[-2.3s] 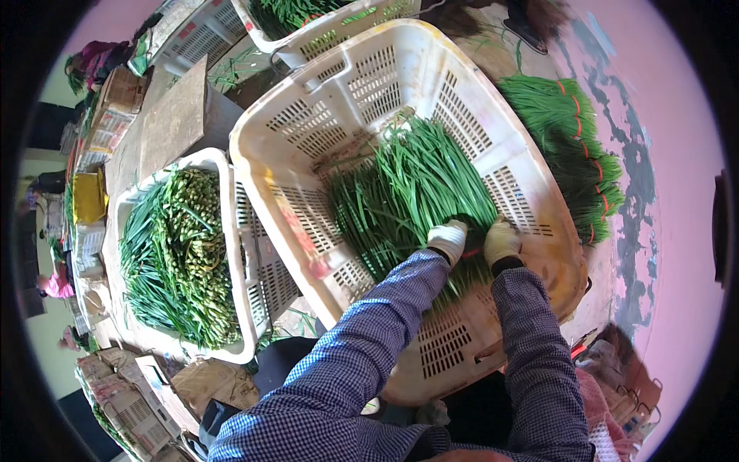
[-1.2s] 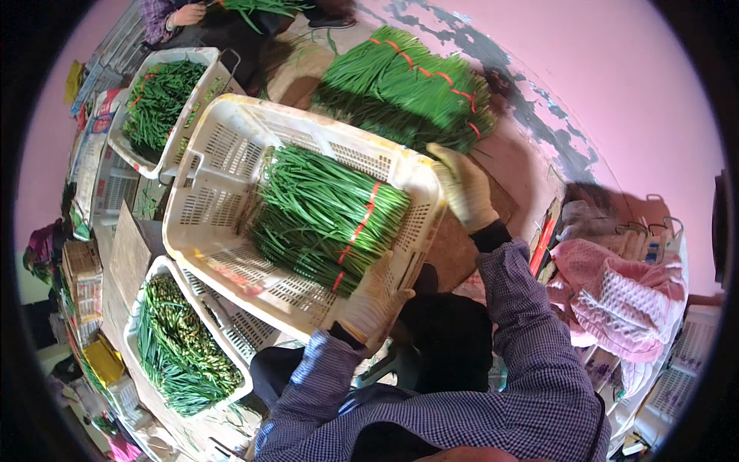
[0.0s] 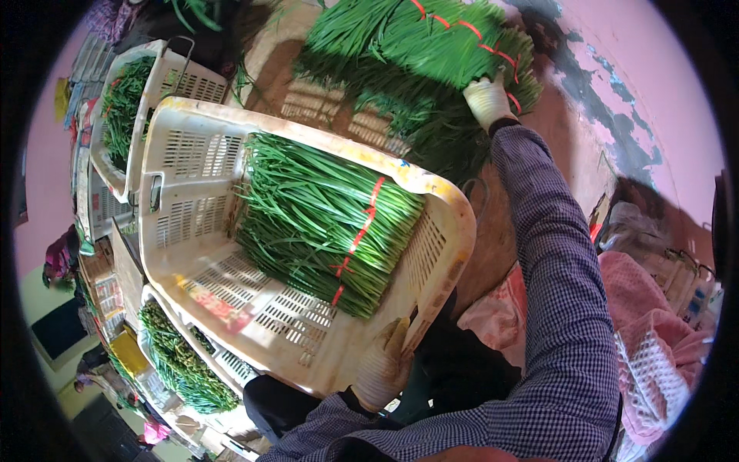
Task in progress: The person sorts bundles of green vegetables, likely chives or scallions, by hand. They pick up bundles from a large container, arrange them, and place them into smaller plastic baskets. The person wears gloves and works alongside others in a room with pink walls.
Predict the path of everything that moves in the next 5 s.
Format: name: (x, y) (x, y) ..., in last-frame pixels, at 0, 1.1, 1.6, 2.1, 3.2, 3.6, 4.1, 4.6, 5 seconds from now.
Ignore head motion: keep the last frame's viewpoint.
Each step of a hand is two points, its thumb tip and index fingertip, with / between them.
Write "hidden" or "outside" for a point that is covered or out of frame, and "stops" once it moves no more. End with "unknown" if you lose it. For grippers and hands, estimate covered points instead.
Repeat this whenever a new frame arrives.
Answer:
chive bundle with red band: (450, 72) (579, 153) (216, 410) (212, 458) (263, 404) (273, 374) (246, 450) (312, 323) (275, 369)
left hand: (406, 354)/(402, 319) (321, 373)/(405, 279) (162, 408)/(139, 356) outside/(157, 425) (233, 422)/(218, 389) (304, 389)/(298, 380) outside (233, 365)/(231, 355) (223, 443)/(158, 353)
right hand: (483, 99)/(476, 93) (636, 219)/(608, 161) (371, 434)/(357, 423) outside/(156, 412) (249, 413)/(249, 326) (213, 393)/(202, 302) (189, 428)/(148, 347) (220, 294)/(193, 184) (170, 409)/(161, 307)

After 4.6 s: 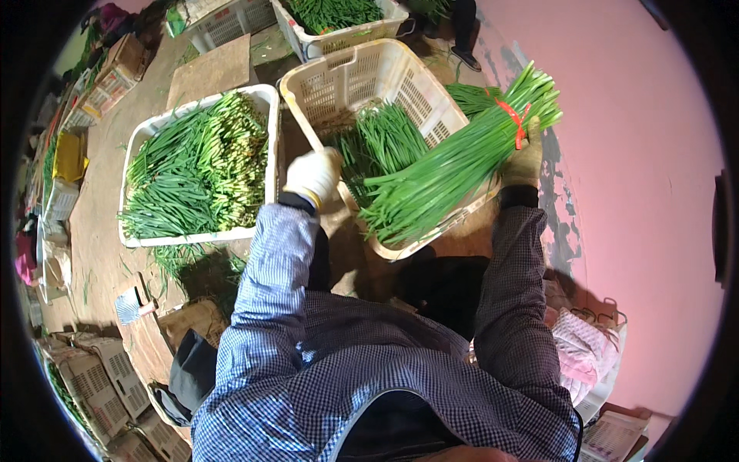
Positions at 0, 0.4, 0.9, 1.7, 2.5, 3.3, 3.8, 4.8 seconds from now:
chive bundle with red band: (460, 162) (452, 158) (422, 149) (451, 150) (450, 155) (438, 156) (432, 156) (451, 137)
left hand: (333, 170)/(335, 165) (421, 153)/(405, 101) (427, 175)/(414, 133) (445, 165)/(440, 107) (363, 176)/(355, 162) (424, 166)/(420, 149) (395, 156)/(398, 138) (303, 115)/(306, 109)
right hand: (533, 122)/(512, 109) (512, 117)/(488, 107) (447, 143)/(452, 128) (471, 135)/(476, 122) (500, 129)/(487, 120) (439, 141)/(457, 116) (448, 133)/(456, 116) (495, 113)/(496, 104)

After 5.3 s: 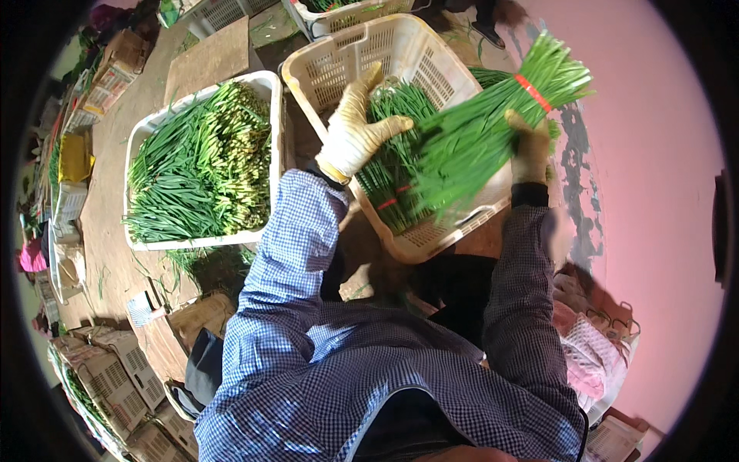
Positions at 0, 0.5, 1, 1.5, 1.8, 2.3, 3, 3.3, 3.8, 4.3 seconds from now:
chive bundle with red band: (491, 129) (409, 145) (374, 137) (376, 138) (376, 142) (384, 150) (339, 163) (351, 152) (356, 146) (356, 146)
left hand: (409, 127)/(376, 67) (414, 137)/(404, 117) (377, 122)/(360, 105) (367, 120)/(368, 114) (365, 123)/(368, 116) (400, 170)/(382, 160) (311, 144)/(286, 115) (322, 139)/(300, 112) (305, 130)/(280, 110) (295, 132)/(266, 115)
right hand: (509, 114)/(515, 98) (407, 154)/(413, 112) (383, 186)/(420, 129) (387, 182)/(406, 145) (385, 181)/(404, 142) (390, 164)/(392, 148) (342, 170)/(353, 145) (351, 163)/(367, 139) (414, 109)/(411, 100) (524, 193)/(525, 198)

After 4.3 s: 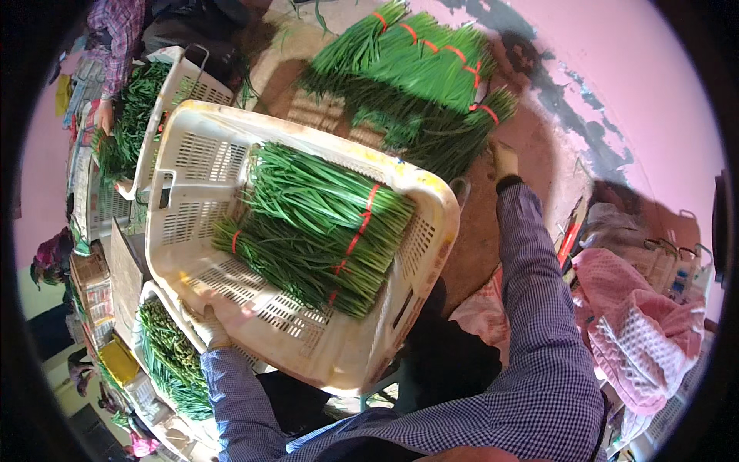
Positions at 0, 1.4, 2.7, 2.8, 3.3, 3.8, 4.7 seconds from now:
chive bundle with red band: (453, 139) (448, 146) (365, 174) (363, 175) (369, 192) (335, 182) (302, 187)
left hand: (206, 299)/(180, 298) (529, 258)/(476, 137) (354, 233)/(327, 206) (354, 247)/(330, 214) (319, 249)/(308, 231) (254, 243)/(246, 234) (205, 278)/(200, 259)
right hand: (484, 143)/(491, 142) (509, 219)/(513, 173) (396, 294)/(430, 194) (384, 287)/(392, 184) (399, 315)/(372, 289) (471, 284)/(474, 280) (398, 297)/(386, 271)

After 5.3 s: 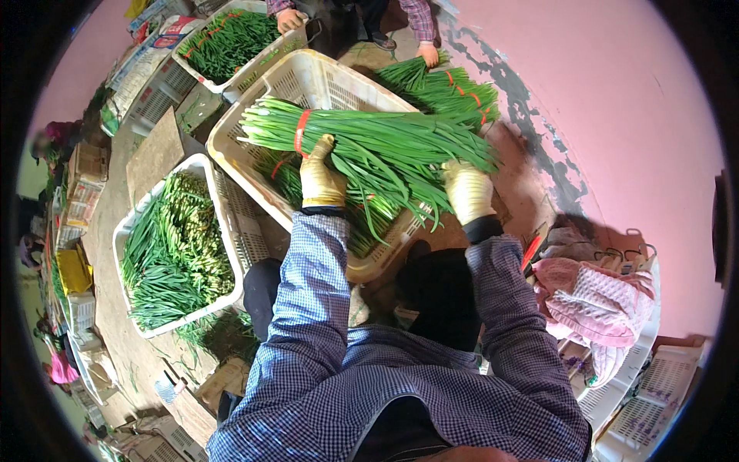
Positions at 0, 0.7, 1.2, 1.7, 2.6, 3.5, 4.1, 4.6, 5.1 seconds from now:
chive bundle with red band: (367, 148) (352, 148) (365, 150) (389, 139) (329, 164) (323, 168) (323, 165) (328, 162) (348, 156)
left hand: (326, 138)/(325, 130) (326, 151)/(323, 144) (362, 158)/(349, 132) (386, 164)/(373, 132) (286, 161)/(294, 142) (288, 170)/(294, 151) (286, 149)/(293, 142) (331, 145)/(328, 130) (337, 147)/(339, 129)
right hand: (448, 173)/(450, 172) (434, 154)/(435, 149) (423, 170)/(431, 115) (407, 170)/(408, 122) (461, 126)/(463, 113) (417, 135)/(413, 138) (413, 149)/(425, 106) (357, 192)/(366, 121) (361, 185)/(366, 141)

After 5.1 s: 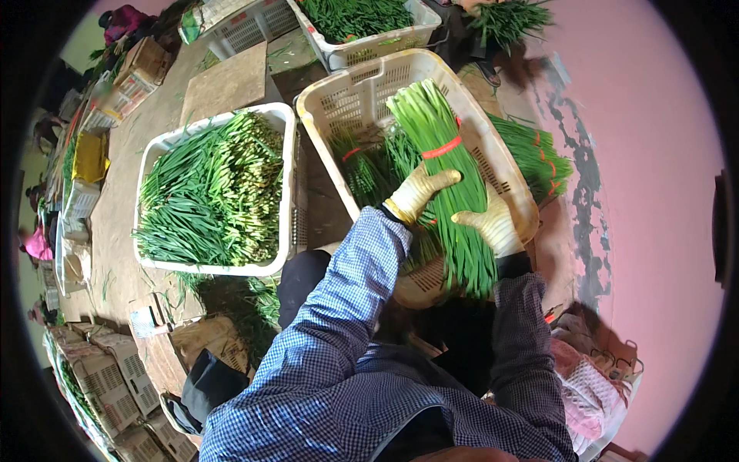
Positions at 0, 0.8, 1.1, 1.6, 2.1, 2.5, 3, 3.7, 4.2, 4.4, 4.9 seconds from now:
chive bundle with red band: (450, 185) (429, 184) (427, 179) (430, 184) (394, 175) (375, 177) (394, 179) stops
left hand: (453, 175)/(453, 155) (438, 165)/(421, 152) (436, 158)/(422, 150) (358, 177)/(357, 169) (363, 184)/(366, 176) (355, 179)/(361, 171) (342, 175)/(347, 170) (331, 173)/(318, 146) (341, 195)/(310, 176) (334, 189)/(306, 176) (340, 185)/(319, 179)
right hand: (452, 219)/(469, 177) (431, 227)/(464, 172) (429, 213)/(449, 176) (427, 196)/(438, 172) (389, 182)/(403, 159) (384, 176)/(391, 162) (447, 166)/(447, 155) (471, 233)/(474, 232) (474, 226)/(477, 229) (474, 225)/(479, 227) (479, 228)/(482, 231)

